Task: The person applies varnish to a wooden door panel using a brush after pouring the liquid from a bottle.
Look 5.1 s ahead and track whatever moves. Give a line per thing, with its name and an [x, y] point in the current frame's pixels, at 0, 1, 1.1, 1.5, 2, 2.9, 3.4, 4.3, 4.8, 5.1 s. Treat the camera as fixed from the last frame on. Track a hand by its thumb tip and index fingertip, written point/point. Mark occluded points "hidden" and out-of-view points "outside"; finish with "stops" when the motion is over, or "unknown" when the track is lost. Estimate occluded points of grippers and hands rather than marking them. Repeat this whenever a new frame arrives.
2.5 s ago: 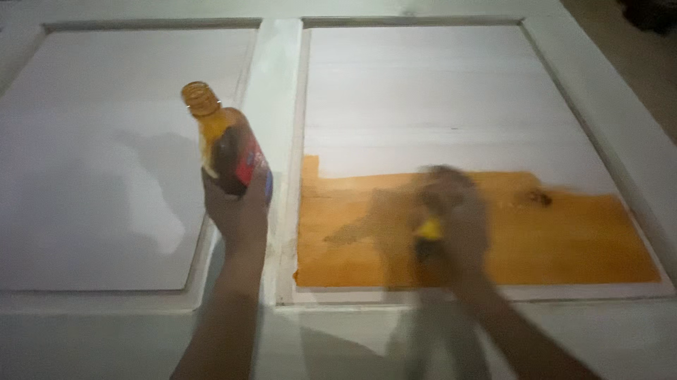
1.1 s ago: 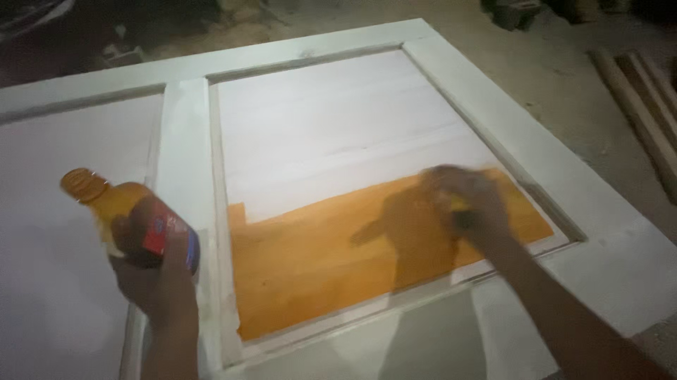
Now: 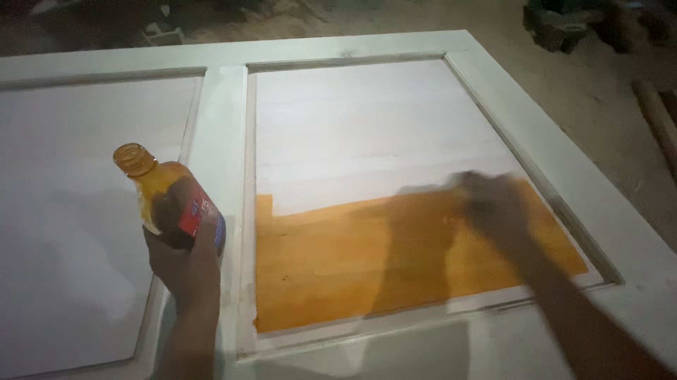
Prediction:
amber varnish bottle with red label: [175, 204] [248, 184] [241, 186] [188, 190] [187, 188] [192, 182] [186, 193] [187, 192] [193, 189] [188, 185]
paintbrush with yellow and black handle: [475, 196] [358, 176] [351, 169] [313, 198] [340, 231] [262, 261] [404, 221] [493, 188] [454, 181] [365, 199]
left hand: [209, 214]/[159, 200] [227, 215]/[230, 171] [226, 215]/[220, 171] [219, 210]/[185, 191] [219, 201]/[186, 185] [221, 198]/[185, 186] [215, 202]/[184, 192] [221, 198]/[184, 195] [223, 195]/[181, 184] [221, 197]/[181, 185]
right hand: [456, 203]/[461, 186] [351, 171]/[332, 159] [346, 161]/[328, 154] [288, 198]/[289, 191] [335, 232]/[320, 214] [272, 269]/[245, 243] [399, 234]/[388, 206] [476, 188]/[472, 175] [441, 189]/[442, 172] [357, 218]/[348, 193]

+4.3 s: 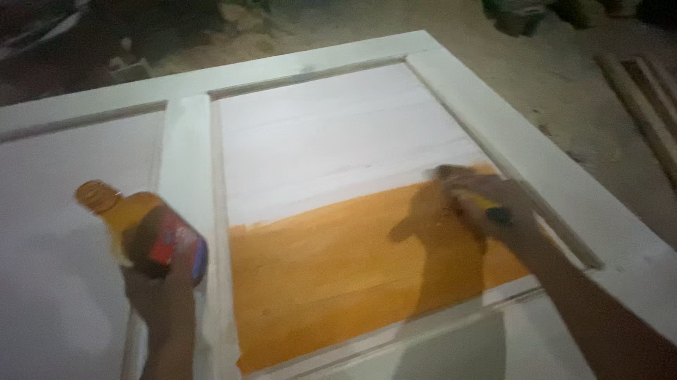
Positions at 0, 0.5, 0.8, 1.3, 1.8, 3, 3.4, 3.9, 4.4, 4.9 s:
amber varnish bottle with red label: [150, 235] [156, 232] [151, 228] [146, 234] [176, 227] [169, 226] [138, 231] [152, 217] [167, 217] [242, 194]
paintbrush with yellow and black handle: [473, 195] [433, 192] [343, 220] [247, 258] [390, 182] [335, 191] [416, 213] [244, 257] [352, 235] [489, 174]
left hand: [188, 239]/[149, 238] [189, 236]/[143, 228] [188, 237]/[143, 229] [179, 246]/[139, 233] [204, 249]/[158, 220] [191, 249]/[144, 220] [174, 241]/[130, 229] [186, 232]/[141, 217] [199, 228]/[156, 214] [271, 206]/[247, 191]
right hand: [455, 198]/[451, 184] [420, 201]/[420, 184] [338, 241]/[324, 216] [248, 278]/[219, 260] [369, 175]/[368, 187] [336, 177]/[319, 179] [410, 217]/[406, 194] [239, 258]/[217, 245] [337, 225]/[335, 224] [476, 179]/[472, 163]

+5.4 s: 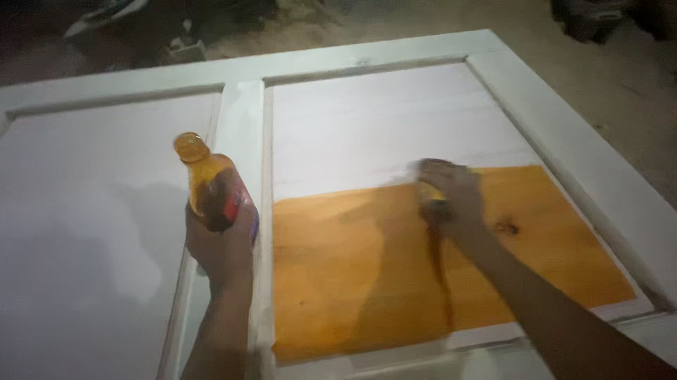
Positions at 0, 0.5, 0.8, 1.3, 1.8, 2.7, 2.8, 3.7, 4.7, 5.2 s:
amber varnish bottle with red label: [217, 190] [204, 188] [199, 198] [206, 184] [214, 179] [208, 184] [209, 182] [199, 185] [276, 177] [233, 170]
paintbrush with yellow and black handle: [434, 190] [275, 219] [282, 226] [454, 191] [283, 213] [498, 174] [471, 183] [480, 194] [383, 184] [339, 142]
left hand: [246, 203]/[203, 187] [232, 204]/[193, 184] [227, 213]/[180, 191] [236, 207]/[210, 203] [245, 200]/[209, 192] [241, 203]/[204, 195] [242, 201]/[203, 197] [234, 207]/[205, 201] [244, 194]/[257, 158] [235, 198]/[211, 163]
right hand: [427, 206]/[424, 180] [270, 228]/[258, 214] [294, 245]/[259, 222] [441, 209]/[435, 181] [282, 230]/[263, 212] [492, 188]/[494, 165] [466, 189]/[463, 171] [462, 203]/[458, 179] [367, 177]/[356, 163] [334, 134]/[320, 125]

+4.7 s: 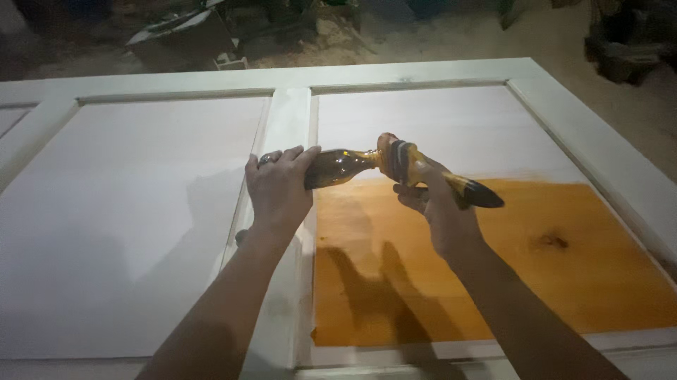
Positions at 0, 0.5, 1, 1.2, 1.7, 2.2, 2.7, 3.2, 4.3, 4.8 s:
amber varnish bottle with red label: [329, 169] [294, 158] [264, 158] [252, 158] [248, 163] [263, 160] [254, 163] [256, 171] stops
paintbrush with yellow and black handle: [432, 175] [395, 135] [324, 199] [355, 203] [514, 187] [318, 217] [444, 192] [557, 177] [566, 173] [528, 168]
left hand: [299, 182]/[315, 150] [291, 185]/[276, 150] [284, 182]/[254, 164] [280, 181]/[254, 171] [278, 183]/[252, 180] [292, 181]/[258, 177] [286, 182]/[259, 178] [287, 185]/[250, 180] [288, 186]/[251, 181] [288, 188]/[258, 186]
right hand: [420, 165]/[405, 158] [394, 125]/[376, 122] [321, 215]/[307, 188] [351, 239]/[338, 190] [498, 191]/[498, 173] [320, 238]/[309, 208] [439, 206]/[430, 182] [543, 185]/[543, 166] [549, 185]/[542, 165] [519, 175]/[511, 160]

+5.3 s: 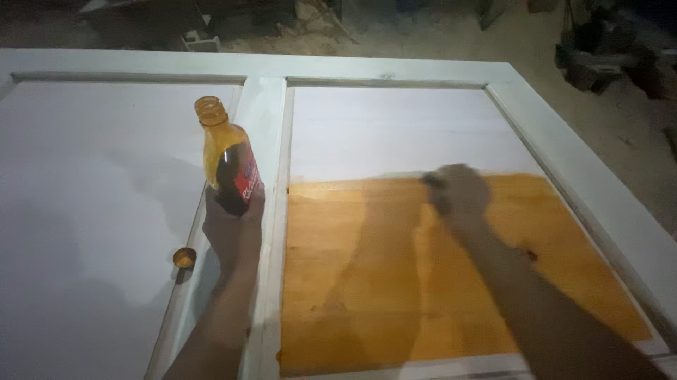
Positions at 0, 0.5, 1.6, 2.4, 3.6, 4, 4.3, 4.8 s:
amber varnish bottle with red label: [231, 159] [227, 156] [260, 145] [214, 139] [215, 142] [217, 141] [218, 143] [212, 153]
paintbrush with yellow and black handle: [440, 182] [358, 174] [357, 124] [361, 189] [476, 182] [330, 204] [290, 207] [327, 226]
left hand: [259, 189]/[233, 183] [260, 183]/[213, 163] [250, 170]/[238, 137] [248, 159]/[215, 153] [251, 164]/[219, 157] [250, 167]/[215, 158] [249, 172]/[206, 158] [240, 180]/[214, 167]
right hand: [430, 178]/[441, 197] [341, 165]/[339, 173] [355, 118]/[340, 108] [351, 199]/[348, 175] [463, 189]/[469, 171] [316, 205]/[312, 195] [278, 214]/[272, 204] [313, 234]/[306, 217]

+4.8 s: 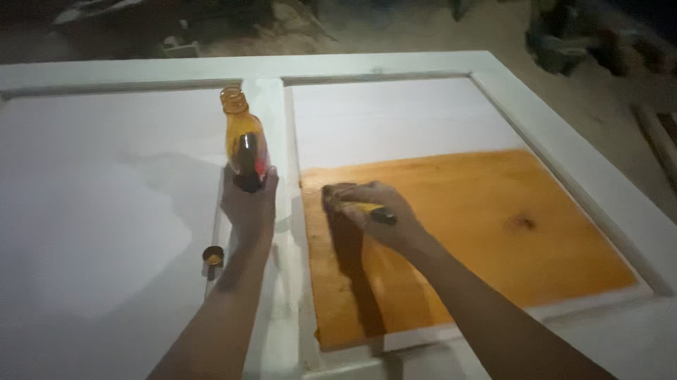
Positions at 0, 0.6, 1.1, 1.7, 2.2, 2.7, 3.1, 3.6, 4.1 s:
amber varnish bottle with red label: [245, 145] [416, 165] [451, 153] [355, 130] [290, 114] [332, 104] [307, 102] [283, 102] [311, 99]
paintbrush with yellow and black handle: [357, 205] [560, 168] [581, 139] [467, 160] [322, 187] [484, 151] [456, 160] [316, 163] [501, 143]
left hand: [272, 169]/[246, 158] [393, 189]/[397, 151] [442, 187]/[432, 148] [370, 163]/[356, 147] [306, 147]/[281, 128] [350, 135]/[335, 120] [329, 134]/[311, 123] [305, 134]/[281, 115] [330, 129]/[310, 114]
right hand: [345, 212]/[337, 198] [562, 160]/[541, 156] [589, 126]/[558, 124] [465, 149]/[459, 155] [314, 199]/[304, 178] [473, 146]/[470, 140] [448, 160]/[454, 156] [312, 166]/[306, 162] [486, 144]/[490, 156]

